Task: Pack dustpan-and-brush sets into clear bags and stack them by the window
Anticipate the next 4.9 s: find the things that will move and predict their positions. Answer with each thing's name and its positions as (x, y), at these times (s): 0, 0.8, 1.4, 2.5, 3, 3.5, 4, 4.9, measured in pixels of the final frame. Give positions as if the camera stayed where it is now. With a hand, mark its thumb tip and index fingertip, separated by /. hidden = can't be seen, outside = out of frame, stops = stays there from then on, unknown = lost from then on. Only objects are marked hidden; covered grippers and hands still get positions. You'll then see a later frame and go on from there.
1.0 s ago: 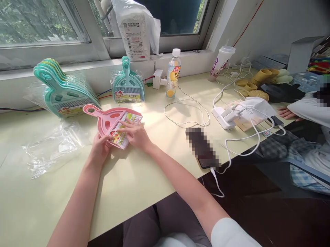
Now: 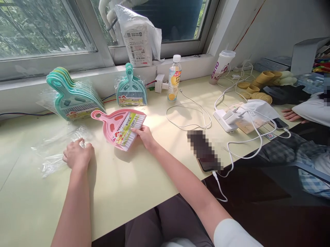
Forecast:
pink dustpan-and-brush set: (122, 127) (120, 135) (118, 137) (119, 127) (122, 123) (114, 123) (118, 127) (109, 121)
yellow printed label card: (129, 129) (125, 134) (124, 137) (125, 131) (127, 128) (118, 127) (122, 131) (112, 129)
clear plastic bag: (61, 149) (78, 142) (82, 130) (108, 123) (118, 124) (112, 128) (116, 130) (109, 123)
left hand: (91, 143)/(81, 138) (87, 144)/(86, 130) (87, 140)/(90, 127) (110, 135)/(117, 130) (121, 136)/(117, 125) (111, 136)/(111, 127) (115, 139)/(118, 131) (94, 138)/(92, 135)
right hand: (129, 128)/(131, 126) (126, 136)/(127, 133) (125, 136)/(125, 133) (125, 132)/(128, 129) (129, 131)/(131, 126) (135, 126)/(133, 128) (134, 125)/(134, 127) (123, 129)/(125, 123)

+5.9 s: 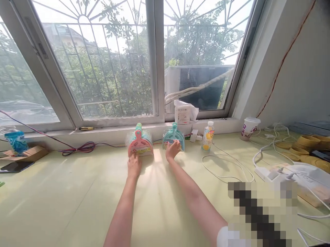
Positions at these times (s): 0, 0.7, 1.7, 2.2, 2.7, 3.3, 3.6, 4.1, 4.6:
teal dustpan: (174, 138) (176, 151) (169, 163) (175, 165) (177, 160) (162, 165) (169, 167) (184, 175) (164, 172)
teal brush with blue bristles: (174, 139) (177, 152) (172, 164) (177, 166) (179, 161) (164, 166) (170, 169) (183, 175) (194, 170)
yellow printed label card: (173, 145) (179, 158) (176, 170) (182, 168) (182, 164) (187, 160) (206, 164) (208, 168) (208, 168)
clear plastic bag: (174, 139) (177, 154) (170, 170) (153, 156) (129, 173) stops
left hand: (140, 160)/(139, 154) (143, 159)/(145, 158) (165, 168)/(162, 164) (147, 165)/(149, 165) (151, 164)/(138, 159) (155, 164)/(155, 165) (160, 164)/(160, 165) (174, 168)/(177, 165) (153, 170)/(154, 171)
right hand: (169, 144)/(172, 141) (191, 156)/(188, 156) (178, 169)/(180, 170) (184, 166)/(187, 164) (185, 164)/(188, 161) (191, 159)/(188, 167) (201, 158)/(192, 166) (183, 164)/(184, 169) (199, 160)/(194, 165)

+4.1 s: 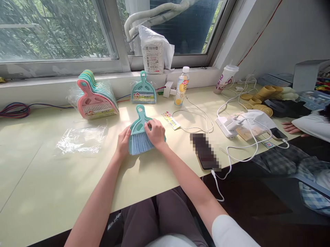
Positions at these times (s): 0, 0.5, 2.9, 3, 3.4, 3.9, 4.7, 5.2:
teal dustpan: (144, 134) (125, 133) (122, 142) (123, 142) (131, 142) (140, 141) (142, 139) (146, 135)
teal brush with blue bristles: (143, 134) (156, 128) (122, 144) (124, 144) (132, 143) (141, 141) (143, 139) (146, 137)
left hand: (131, 129)/(137, 125) (111, 132)/(114, 133) unknown
right hand: (145, 123)/(146, 128) (161, 117)/(156, 123) (119, 135)/(125, 132) unknown

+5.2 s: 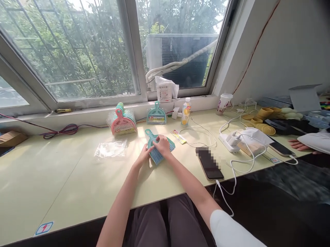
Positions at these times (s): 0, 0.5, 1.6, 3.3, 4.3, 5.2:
teal dustpan: (159, 147) hidden (146, 139) (141, 138) (146, 138) (146, 138)
teal brush with blue bristles: (159, 148) hidden (146, 140) (142, 140) (147, 139) (147, 138)
yellow printed label card: (179, 137) (174, 138) (152, 139) (146, 141) (150, 140) (150, 139)
right hand: (154, 141)/(155, 141) (172, 139)/(170, 137) (151, 142)/(152, 137) (152, 158)/(149, 147) (147, 143)/(145, 135) (153, 138)/(158, 134)

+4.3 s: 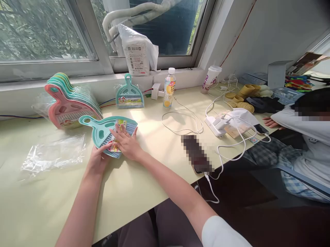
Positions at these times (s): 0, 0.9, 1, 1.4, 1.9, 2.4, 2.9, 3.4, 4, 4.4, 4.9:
teal dustpan: (112, 134) (111, 134) (111, 133) (108, 136) (115, 138) (116, 139) (117, 145) (114, 139) (111, 141) (107, 145) (109, 138)
teal brush with blue bristles: (113, 134) (113, 134) (113, 133) (109, 136) (116, 138) (117, 139) (118, 145) (115, 138) (112, 141) (108, 144) (111, 139)
yellow printed label card: (119, 136) (118, 134) (119, 134) (114, 138) (119, 138) (120, 138) (121, 144) (118, 141) (115, 143) (113, 146) (116, 143)
clear plastic bag: (55, 154) (55, 154) (55, 154) (55, 154) (63, 157) (74, 156) (72, 145) (67, 128) (73, 124) (87, 129) (93, 129)
left hand: (113, 143)/(108, 133) (112, 142)/(107, 132) (112, 143)/(107, 132) (75, 144)/(74, 139) (84, 152)/(81, 148) (83, 156)/(84, 153) (76, 154)/(83, 148) (64, 155)/(70, 148) (56, 151)/(37, 149) (69, 151)/(67, 138) (99, 150)/(98, 138)
right hand: (114, 141)/(110, 129) (123, 132)/(132, 124) (121, 133)/(124, 130) (117, 136)/(119, 135) (121, 138)/(122, 135) (124, 138)/(124, 136) (125, 144)/(123, 141) (121, 143)/(123, 139) (117, 144)/(120, 140) (114, 149)/(116, 143) (118, 145)/(122, 138)

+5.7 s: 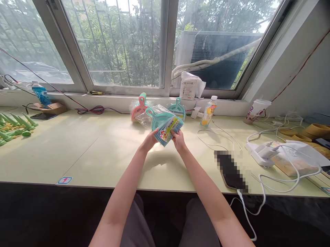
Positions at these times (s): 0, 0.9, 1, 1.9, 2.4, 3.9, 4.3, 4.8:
clear plastic bag: (159, 118) (168, 119) (168, 120) (168, 122) (166, 120) stops
left hand: (159, 128)/(164, 128) (167, 136)/(163, 126) (167, 136)/(163, 126) (170, 136)/(169, 130) (164, 128)/(165, 127) (164, 134)/(166, 135) (166, 134)/(171, 132) (168, 135)/(170, 129)
right hand: (170, 130)/(172, 127) (178, 127)/(181, 127) (178, 128)/(181, 128) (175, 129)/(178, 128) stops

